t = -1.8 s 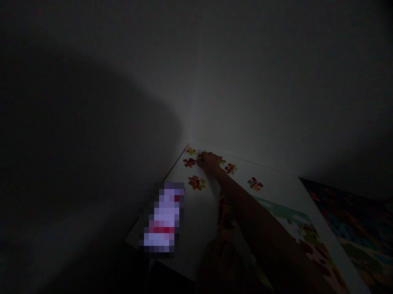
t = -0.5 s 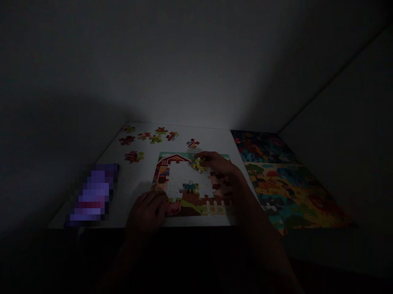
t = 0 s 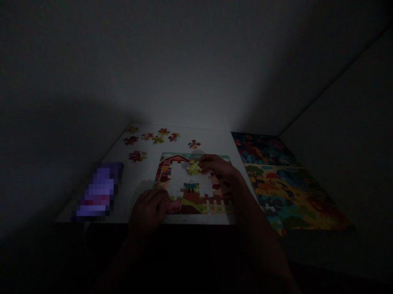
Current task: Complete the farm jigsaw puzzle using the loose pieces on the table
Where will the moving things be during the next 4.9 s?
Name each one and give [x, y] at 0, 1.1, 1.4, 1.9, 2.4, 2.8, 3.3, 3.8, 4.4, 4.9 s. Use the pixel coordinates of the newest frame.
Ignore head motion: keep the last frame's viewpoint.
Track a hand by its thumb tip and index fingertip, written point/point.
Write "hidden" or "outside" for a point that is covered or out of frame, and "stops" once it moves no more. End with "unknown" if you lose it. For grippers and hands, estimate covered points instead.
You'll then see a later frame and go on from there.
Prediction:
yellow-green puzzle piece: [195, 167] [206, 149] [174, 148] [175, 146] stops
lime green puzzle piece with dark spots: [132, 130] [132, 130] [132, 130] [132, 130] [135, 133] [190, 160] [204, 187] [203, 187] stops
right hand: [199, 166]/[200, 164] [207, 144]/[206, 144] [174, 141]/[173, 142] [144, 136]/[145, 134] [132, 134]/[138, 132] [187, 157]/[191, 151] [207, 184]/[210, 181] [208, 187]/[207, 185] [216, 188]/[211, 180] [212, 199]/[207, 191]

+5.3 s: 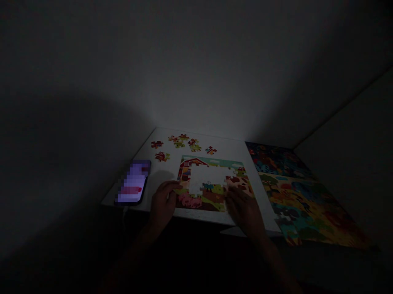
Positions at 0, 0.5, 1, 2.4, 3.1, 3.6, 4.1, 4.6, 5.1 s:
pink and orange puzzle piece: [173, 138] [173, 138] [173, 138] [174, 140] [205, 140] [218, 145] stops
left hand: [172, 191]/[182, 188] [192, 199]/[187, 175] [176, 190]/[182, 188] [178, 189]/[181, 193] stops
right hand: [230, 199]/[224, 192] [229, 198]/[227, 192] [230, 197]/[227, 193] [171, 141]/[178, 140] [203, 139]/[206, 137] [217, 143]/[219, 142] [199, 149]/[202, 147] [205, 147]/[203, 147] [222, 147]/[219, 146]

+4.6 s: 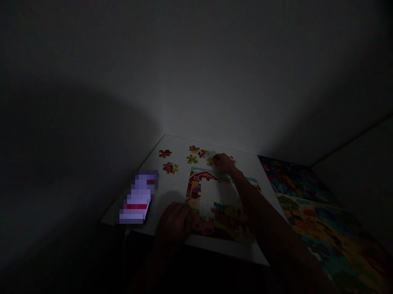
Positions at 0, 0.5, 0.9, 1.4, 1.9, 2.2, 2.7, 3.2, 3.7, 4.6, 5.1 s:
orange-brown and green puzzle piece: [194, 149] [194, 149] [194, 149] [194, 149] [194, 149] [194, 149] [194, 149] [194, 149] [194, 150] [213, 190] [206, 203]
left hand: [187, 212]/[191, 215] [187, 212]/[192, 213] [187, 212]/[192, 212] [187, 211]/[192, 213] [181, 202]/[190, 199] [188, 168]/[193, 165] [199, 160]/[201, 157] [190, 159]/[194, 154] [189, 156]/[190, 151] [209, 189]/[209, 186] [201, 206]/[206, 201]
right hand: [216, 159]/[213, 159] [235, 161]/[231, 159] [232, 168]/[227, 164] [232, 169]/[228, 163] [233, 169]/[228, 164] [233, 170]/[228, 164] [233, 170]/[227, 165] stops

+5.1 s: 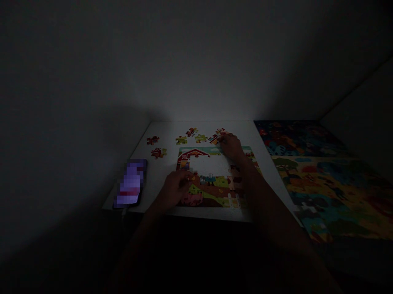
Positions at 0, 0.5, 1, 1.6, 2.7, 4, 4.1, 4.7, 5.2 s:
left hand: [189, 182]/[193, 177] [185, 177]/[191, 168] [199, 188]/[196, 173] [197, 186]/[197, 173] [183, 146]/[188, 143] [182, 147]/[188, 144] [182, 146]/[188, 143] [184, 148]/[191, 146] [191, 151]/[195, 150]
right hand: [221, 142]/[219, 141] [222, 143]/[218, 141] [224, 133]/[221, 131] [233, 189]/[237, 174] [226, 136]/[221, 133] [225, 141]/[218, 140] [225, 141]/[219, 140] [221, 140]/[218, 140] [220, 141]/[218, 141]

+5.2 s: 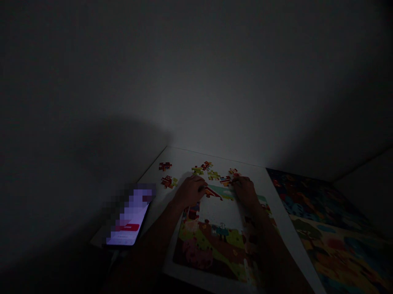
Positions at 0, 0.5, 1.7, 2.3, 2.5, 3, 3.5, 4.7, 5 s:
green puzzle piece with yellow patch: [198, 170] [198, 170] [198, 170] [198, 170] [199, 170] [218, 211] [214, 209] stops
right hand: [234, 182]/[231, 182] [234, 182]/[232, 182] [204, 171]/[202, 170] unknown

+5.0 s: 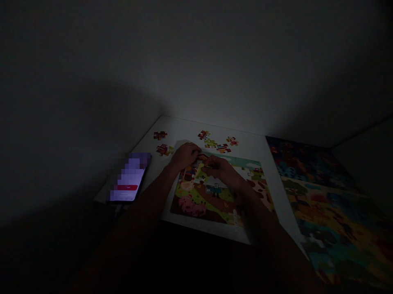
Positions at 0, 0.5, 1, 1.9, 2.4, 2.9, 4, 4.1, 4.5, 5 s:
green puzzle piece with yellow patch: [206, 170] [214, 169] [208, 167] [208, 163] [202, 161] [208, 161] [224, 168] [224, 168] [228, 167] [227, 169]
right hand: [201, 171]/[206, 169] [213, 162]/[213, 158] [212, 169]/[211, 160] [212, 163]/[212, 157] [207, 166]/[203, 157] [211, 164]/[209, 156] [227, 163]/[225, 163] [227, 163]/[225, 163] [233, 164]/[230, 163] [229, 176]/[229, 168]

